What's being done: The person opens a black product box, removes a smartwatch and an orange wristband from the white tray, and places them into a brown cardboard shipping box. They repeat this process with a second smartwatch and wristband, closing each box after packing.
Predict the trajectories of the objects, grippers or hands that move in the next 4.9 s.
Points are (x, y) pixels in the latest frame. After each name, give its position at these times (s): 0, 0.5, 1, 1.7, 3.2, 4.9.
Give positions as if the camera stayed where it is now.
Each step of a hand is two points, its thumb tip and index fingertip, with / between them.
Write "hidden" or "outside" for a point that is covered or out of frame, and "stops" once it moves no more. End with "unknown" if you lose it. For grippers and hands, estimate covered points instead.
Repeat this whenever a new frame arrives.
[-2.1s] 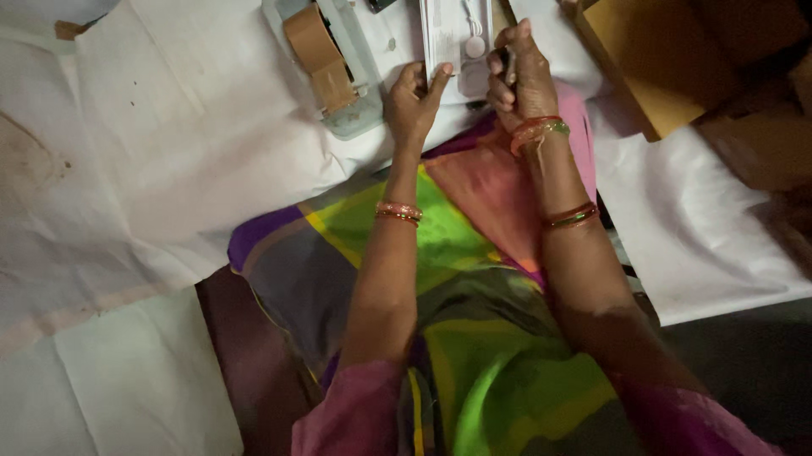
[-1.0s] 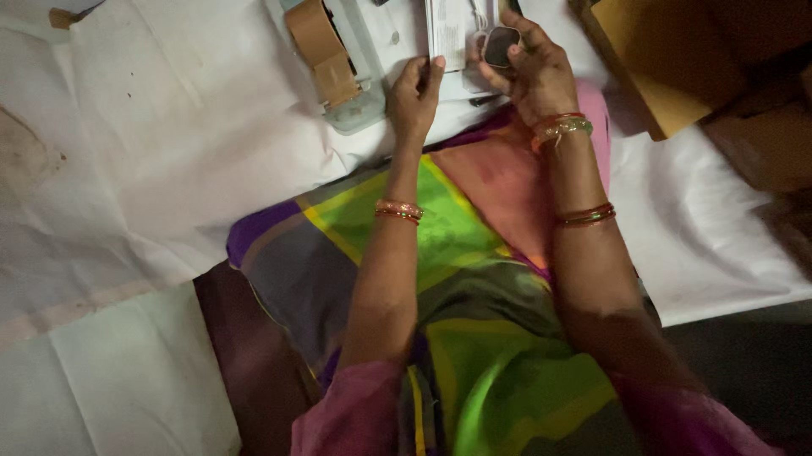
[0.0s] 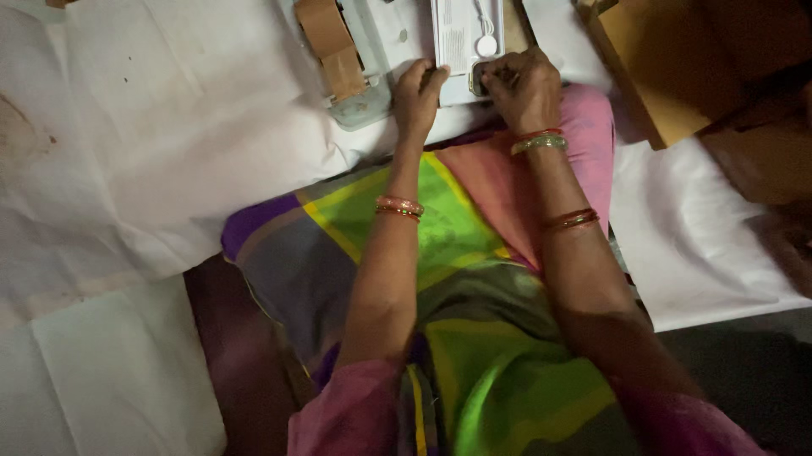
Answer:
white paper leaflet: (454, 34) (465, 31) (522, 21) (453, 42) hidden hidden
black ULTRA product box lid: (516, 24) (516, 24) (516, 24) (508, 52) (446, 44) (463, 42)
left hand: (446, 67)/(442, 72) (440, 64)/(440, 81) (439, 66)/(438, 78) (433, 62)/(430, 76) (440, 65)/(444, 68) outside
right hand: (487, 77)/(495, 65) (481, 54)/(483, 40) (539, 26)/(556, 20) (534, 63)/(544, 53) (442, 121)/(457, 50) (470, 84)/(494, 46)

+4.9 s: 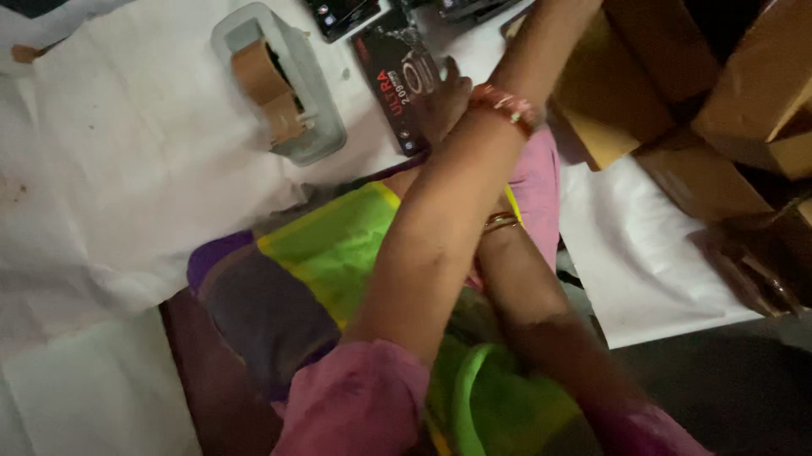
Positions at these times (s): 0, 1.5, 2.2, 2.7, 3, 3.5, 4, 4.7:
black ULTRA product box lid: (400, 81) (297, 101) (423, 102) (411, 108) (414, 105) (414, 105) (414, 105) hidden
brown cardboard shipping box: hidden (446, 109) (456, 83) (455, 84) (442, 92) (448, 88) (439, 95) (442, 89)
left hand: outside (381, 111)/(371, 93) (366, 113)/(373, 57) (374, 109)/(372, 53) (382, 106)/(374, 52) (418, 130)/(391, 53) (425, 121)/(375, 43) (404, 104)/(380, 68)
right hand: (416, 116)/(435, 80) (416, 69)/(416, 25) (463, 68)/(448, 55) (450, 106)/(440, 93) (468, 109)/(461, 95) (467, 104)/(478, 94) (472, 47)/(501, 8) (487, 77)/(484, 56)

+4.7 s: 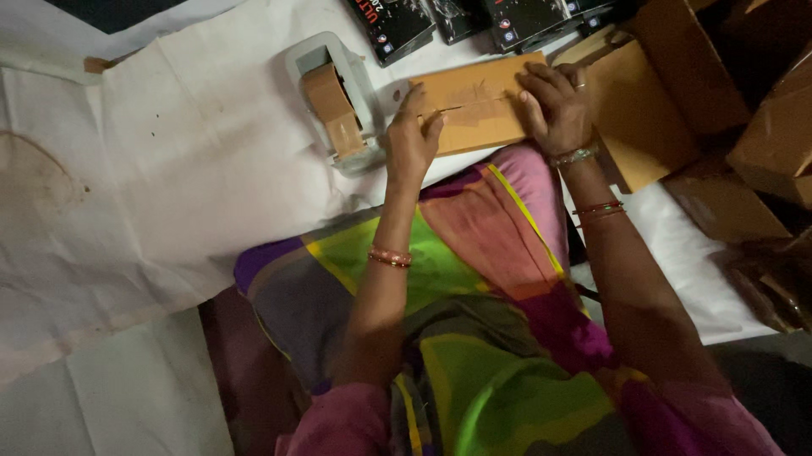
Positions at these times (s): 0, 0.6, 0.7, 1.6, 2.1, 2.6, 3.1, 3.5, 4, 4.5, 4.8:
brown cardboard shipping box: (480, 104) (474, 108) (474, 109) (478, 110) (229, 183) (236, 196) (234, 169) (232, 180) stops
grey tape dispenser with brown tape: (335, 104) (335, 104) (335, 104) (335, 104) (335, 104) (337, 123) (356, 129) (355, 113) stops
left hand: (441, 118)/(421, 85) (430, 118)/(415, 97) (424, 116)/(415, 98) (437, 117)/(403, 106) (199, 248)/(173, 240) (206, 253)/(199, 251) (210, 228)/(195, 228) (207, 222)/(187, 231) (361, 173)/(297, 121) (394, 151)/(368, 102) (398, 156)/(370, 110)
right hand: (524, 93)/(521, 75) (519, 102)/(519, 88) (519, 102)/(521, 89) (526, 94)/(542, 65) (333, 112)/(366, 48) (283, 106)/(325, 52) (324, 132)/(299, 53) (315, 123)/(327, 88) (391, 113)/(404, 115) (417, 134)/(423, 143) (410, 146)/(416, 143)

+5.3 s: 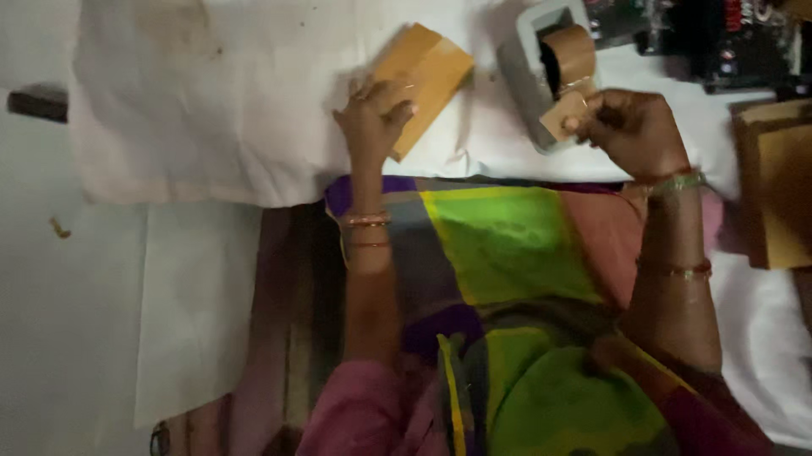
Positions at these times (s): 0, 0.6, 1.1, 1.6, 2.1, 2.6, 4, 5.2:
brown cardboard shipping box: (412, 86) (406, 84) (406, 85) (410, 89) (415, 90) (408, 92) (431, 126) (425, 118)
piece of brown tape: (563, 117) (410, 81) hidden hidden hidden hidden hidden hidden
left hand: (415, 115)/(391, 87) (406, 103)/(400, 93) (403, 106)/(382, 86) (398, 111)/(385, 87) (400, 111)/(366, 95) (380, 117)/(336, 121) (387, 139)/(363, 115) (376, 161)/(388, 139)
right hand: (571, 127)/(575, 125) (420, 79)/(430, 71) (416, 82)/(430, 37) (402, 92)/(406, 51) (394, 110)/(385, 76) (382, 108)/(374, 70) (418, 109)/(423, 70) (460, 134)/(459, 96)

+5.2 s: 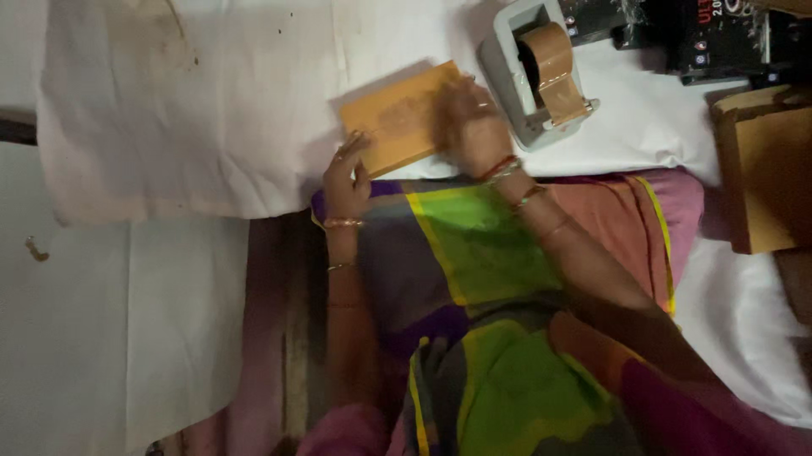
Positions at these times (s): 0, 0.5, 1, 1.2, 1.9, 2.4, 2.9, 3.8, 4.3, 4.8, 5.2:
brown cardboard shipping box: (406, 119) (407, 113) (415, 119) (418, 124) (275, 101) (271, 109) (271, 124) stops
black ULTRA product box lid: (721, 35) (721, 35) (721, 35) (721, 35) (721, 35) (721, 35) (737, 40) (441, 123) (452, 117) stops
left hand: (360, 165)/(370, 142) (385, 142)/(356, 119) (362, 125)/(358, 120) (355, 121)/(353, 127) (241, 134)/(254, 145) (266, 135)/(250, 141) (440, 146)/(442, 140) (404, 144)/(429, 131) (441, 144)/(448, 136) (446, 136)/(445, 125) (444, 140)/(440, 125)
right hand: (442, 132)/(439, 95) (419, 124)/(414, 85) (454, 107)/(467, 72) (460, 119)/(477, 87) (488, 128)/(497, 102) (645, 86)/(673, 62) (677, 77)/(778, 27) (454, 189)/(471, 134) (454, 154)/(464, 109) (462, 151)/(466, 110) (461, 152)/(468, 111)

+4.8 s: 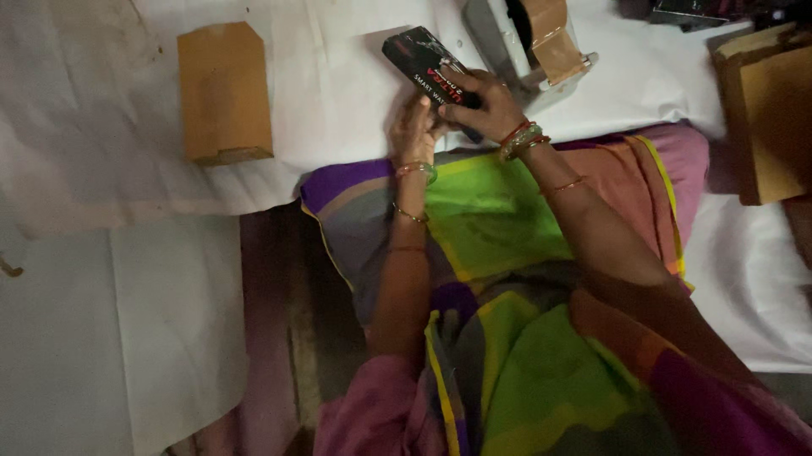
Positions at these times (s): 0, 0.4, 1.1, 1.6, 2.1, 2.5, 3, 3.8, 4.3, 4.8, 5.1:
black ULTRA product box lid: (434, 73) (431, 73) (450, 55) (465, 59) (452, 69) (452, 60) (418, 73) (420, 70) (375, 85) (388, 79) (400, 77)
white tray with smartwatch and dark wristband: hidden hidden (432, 97) (390, 96) (383, 101) (376, 100) (384, 89) (377, 104) (388, 109) (390, 108) (398, 109)
left hand: (424, 100)/(422, 87) (423, 104)/(418, 88) (419, 105)/(411, 89) (368, 110)/(355, 94) (354, 110)/(343, 96) (348, 110)/(335, 94) (360, 106)/(336, 83) (352, 104)/(338, 97) (381, 99)/(373, 96) (360, 84)/(355, 69) (363, 77)/(361, 63)
right hand: (443, 114)/(444, 69) (442, 116)/(447, 69) (465, 77)/(462, 51) (504, 48)/(479, 49) (504, 51)/(465, 54) (440, 84)/(457, 34) (442, 78)/(440, 51) (437, 113)/(453, 47) (404, 120)/(406, 64) (423, 133)/(414, 70) (426, 131)/(413, 76)

